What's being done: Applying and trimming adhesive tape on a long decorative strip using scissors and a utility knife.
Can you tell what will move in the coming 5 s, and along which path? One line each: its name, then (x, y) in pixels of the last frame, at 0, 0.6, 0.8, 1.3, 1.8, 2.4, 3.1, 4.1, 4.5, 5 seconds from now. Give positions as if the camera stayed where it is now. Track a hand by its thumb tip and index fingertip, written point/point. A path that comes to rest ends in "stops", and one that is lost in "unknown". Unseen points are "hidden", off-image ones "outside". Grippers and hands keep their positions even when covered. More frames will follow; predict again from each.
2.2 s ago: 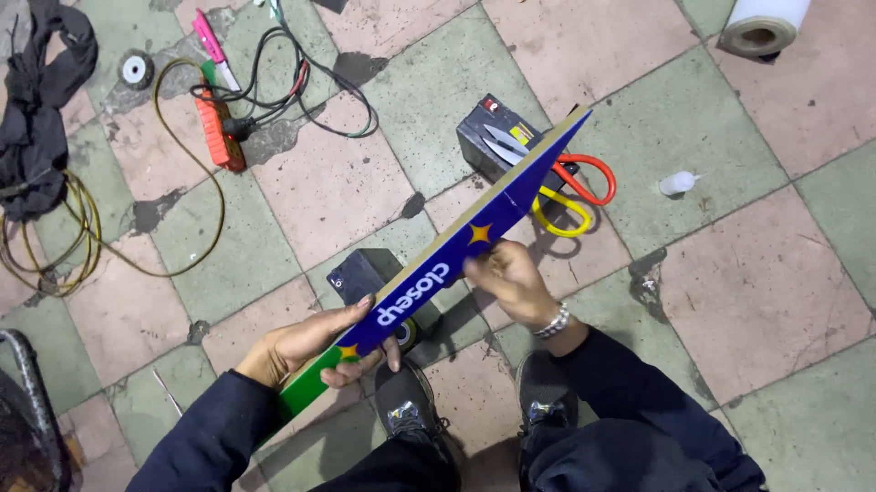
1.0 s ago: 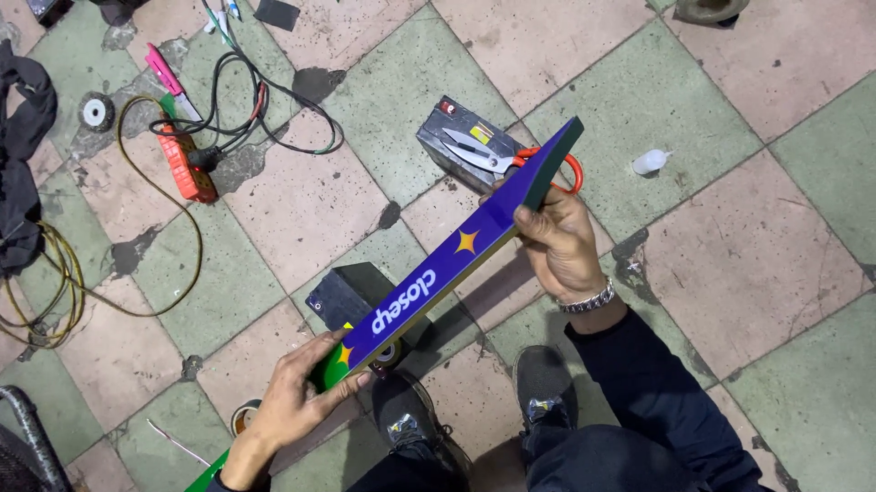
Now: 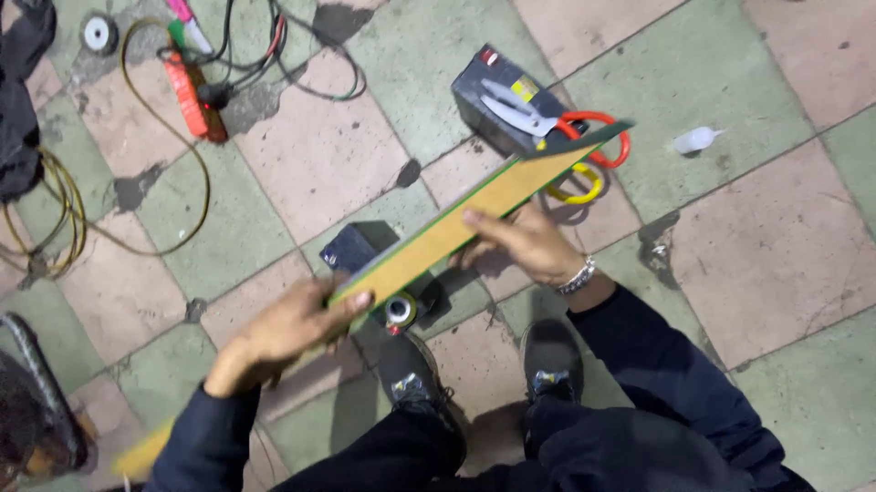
long decorative closeup strip: (376, 283) (219, 243) (160, 207) (123, 169) (144, 189) (128, 269) (178, 203) (156, 151) (130, 200) (98, 214)
scissors with red and yellow handles: (554, 134) (554, 134) (554, 134) (554, 134) (554, 134) (554, 134) (554, 134) (489, 232) (413, 380) (372, 454)
left hand: (363, 300)/(358, 307) (238, 209)/(265, 196) (97, 167)/(123, 180) (167, 168)/(176, 173) (149, 162)/(174, 162) (55, 196)/(72, 185) (132, 201)/(179, 200) (206, 183)/(214, 164) (140, 191)/(143, 162) (93, 190)/(78, 160)
right hand: (480, 216)/(472, 207) (441, 260)/(423, 240) (477, 271)/(474, 231) (496, 150)/(495, 137) (472, 163)/(472, 157) (396, 294)/(387, 279) (333, 363)/(337, 312) (507, 256)/(505, 219) (434, 378)/(432, 335) (404, 457)/(416, 390)

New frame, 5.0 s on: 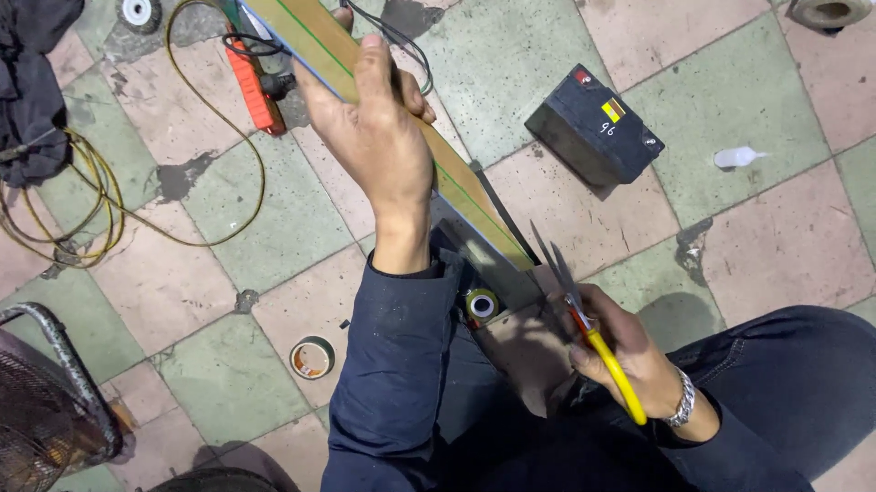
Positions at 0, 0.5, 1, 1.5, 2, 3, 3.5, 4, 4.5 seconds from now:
long decorative closeup strip: (349, 75) (392, 122) (428, 147) (444, 170) (449, 174) (446, 180) (442, 174) (436, 164) (349, 68)
scissors with red and yellow handles: (586, 328) (570, 323) (564, 319) (560, 320) (560, 318) (558, 328) (557, 328) (557, 325) (555, 319)
left hand: (366, 43)/(345, 11) (366, 38)/(352, 30) (369, 37)/(346, 19) (375, 39)/(348, 20) (374, 38)/(318, 6) (374, 37)/(339, 13) (373, 39)/(315, 5) (371, 44)/(341, 19) (383, 57)/(361, 15)
right hand: (566, 350)/(560, 297) (545, 352)/(545, 299) (539, 348)/(543, 296) (535, 346)/(539, 294) (536, 345)/(543, 292) (536, 340)/(540, 301) (535, 347)/(541, 303) (537, 352)/(543, 296) (536, 339)/(548, 291)

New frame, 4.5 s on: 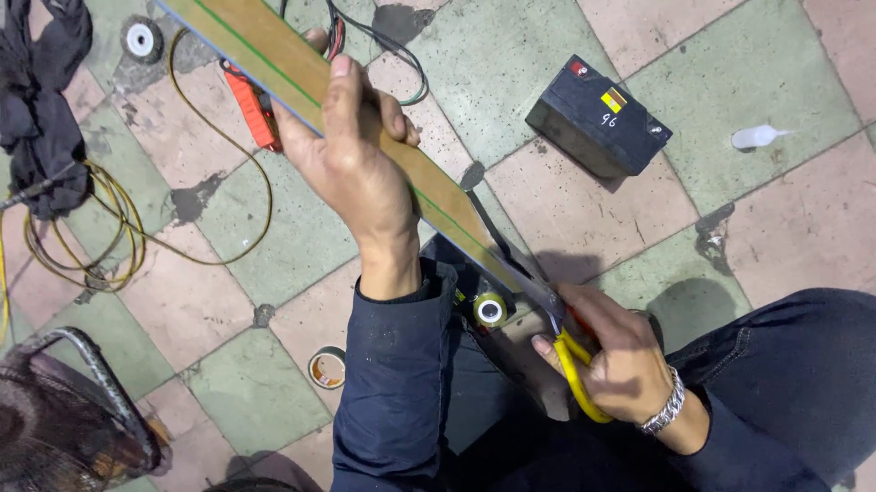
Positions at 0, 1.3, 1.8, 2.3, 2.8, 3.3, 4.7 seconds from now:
long decorative closeup strip: (308, 89) (292, 65) (301, 71) (296, 72) (307, 80) (303, 73) (252, 71)
scissors with red and yellow handles: (558, 325) (663, 380) (616, 350) (591, 331) (628, 365) (576, 328) (568, 313)
left hand: (339, 74)/(315, 31) (341, 70)/(326, 31) (353, 74)/(323, 33) (347, 76)/(323, 33) (354, 75)/(321, 31) (355, 78)/(328, 32) (318, 99)/(312, 37)
right hand: (543, 344)/(555, 292) (672, 416)/(596, 349) (599, 374)/(570, 335) (573, 364)/(566, 306) (621, 399)/(590, 354) (552, 361)/(556, 285) (546, 335)/(560, 265)

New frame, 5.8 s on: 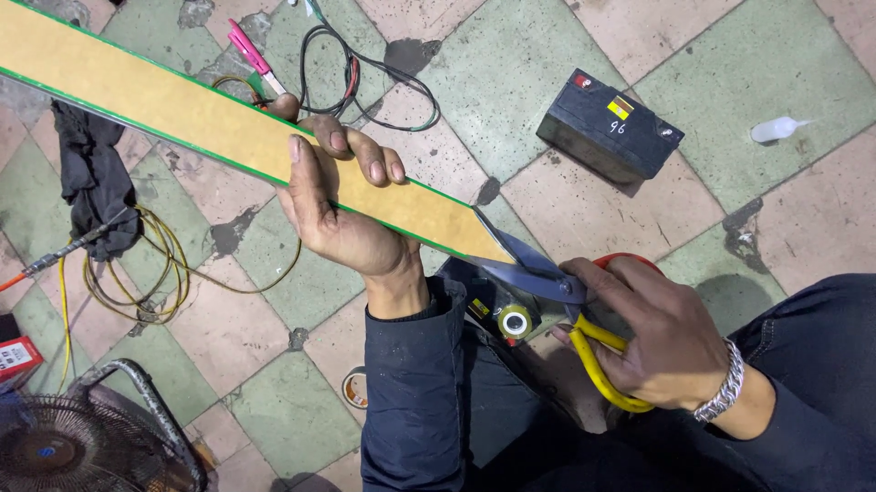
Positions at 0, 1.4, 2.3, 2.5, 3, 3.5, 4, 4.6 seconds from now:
scissors with red and yellow handles: (575, 303) (578, 298) (613, 302) (622, 305) (684, 368) (623, 330) (571, 296) (577, 297)
left hand: (288, 149)/(281, 99) (282, 153)/(272, 100) (280, 155)/(275, 101) (288, 152)/(284, 98) (291, 142)/(279, 99) (304, 140)/(282, 93) (304, 143)/(288, 95) (296, 151)/(283, 99)
right hand: (561, 335)/(569, 262) (560, 330)/(572, 255) (602, 338)/(580, 275) (638, 352)/(576, 281) (699, 426)/(630, 338) (611, 382)/(595, 295) (553, 336)/(563, 259) (562, 333)/(561, 262)

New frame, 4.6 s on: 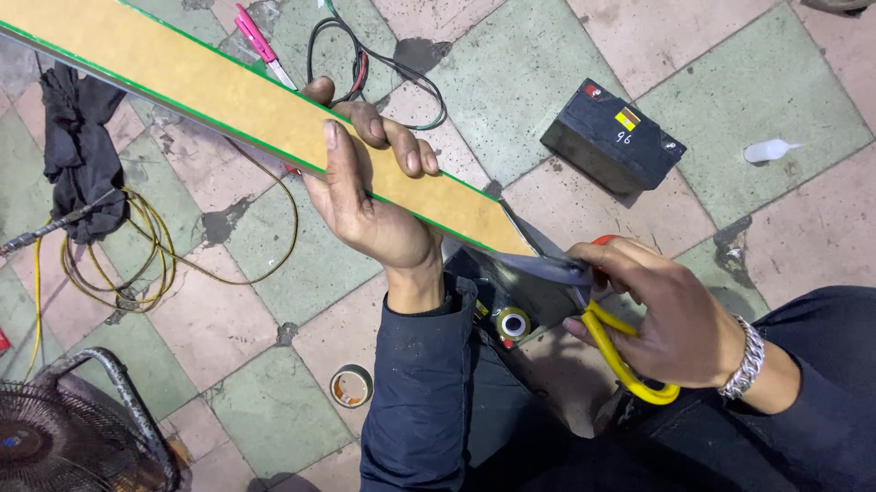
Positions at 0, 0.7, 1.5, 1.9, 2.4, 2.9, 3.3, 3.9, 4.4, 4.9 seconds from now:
long decorative closeup strip: (253, 109) (258, 114) (251, 133) (249, 134) (247, 134) (249, 137) stops
scissors with red and yellow handles: (583, 294) (581, 289) (585, 285) (581, 282) (578, 277) (582, 279) (578, 275) (574, 270) stops
left hand: (328, 134)/(319, 84) (324, 141)/(319, 87) (314, 153)/(310, 98) (314, 155)/(311, 100) (315, 156)/(311, 100) (317, 159)/(310, 100) (319, 160)/(315, 104) (321, 159)/(316, 103) stops
right hand: (568, 329)/(568, 260) (570, 327)/(576, 249) (575, 317)/(575, 254) (570, 313)/(572, 244) (565, 306)/(575, 241) (571, 306)/(574, 242) (564, 302)/(574, 237) (561, 295)/(575, 235) (559, 298)/(571, 233) (557, 297)/(568, 230)

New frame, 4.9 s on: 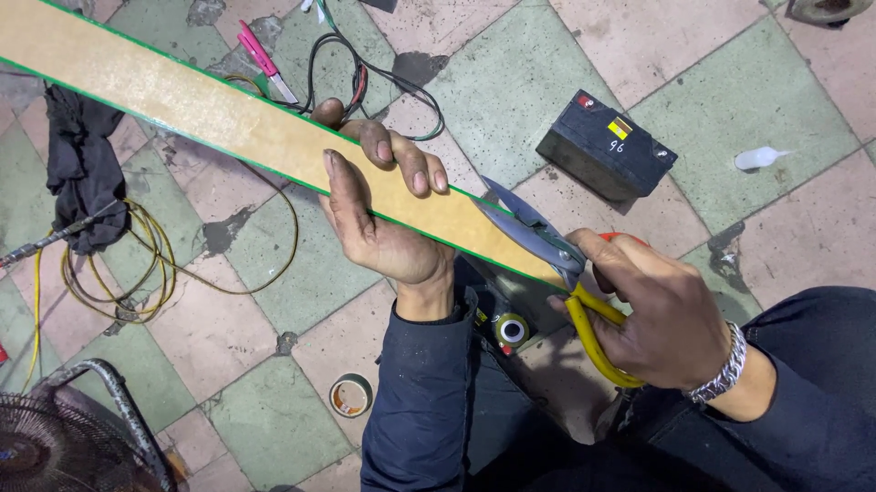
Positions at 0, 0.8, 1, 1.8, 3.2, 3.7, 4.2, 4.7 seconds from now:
long decorative closeup strip: (260, 133) (265, 131) (265, 131) (273, 136) (394, 125) (623, 122) (695, 136) (722, 132)
scissors with red and yellow handles: (576, 273) (601, 277) (620, 253) (572, 286) (642, 184) stops
left hand: (330, 161)/(329, 102) (327, 164)/(332, 105) (330, 164)/(334, 106) (337, 167)/(342, 108) (374, 124)/(414, 113) (580, 168)/(620, 168) (696, 236)/(692, 191) (732, 246)/(708, 156)
right hand: (560, 302)/(573, 235) (587, 304)/(570, 262) (598, 280)/(581, 252) (558, 316)/(567, 243) (546, 133)/(552, 98) (602, 35)/(601, 6) (681, 17)/outside (706, 22)/outside

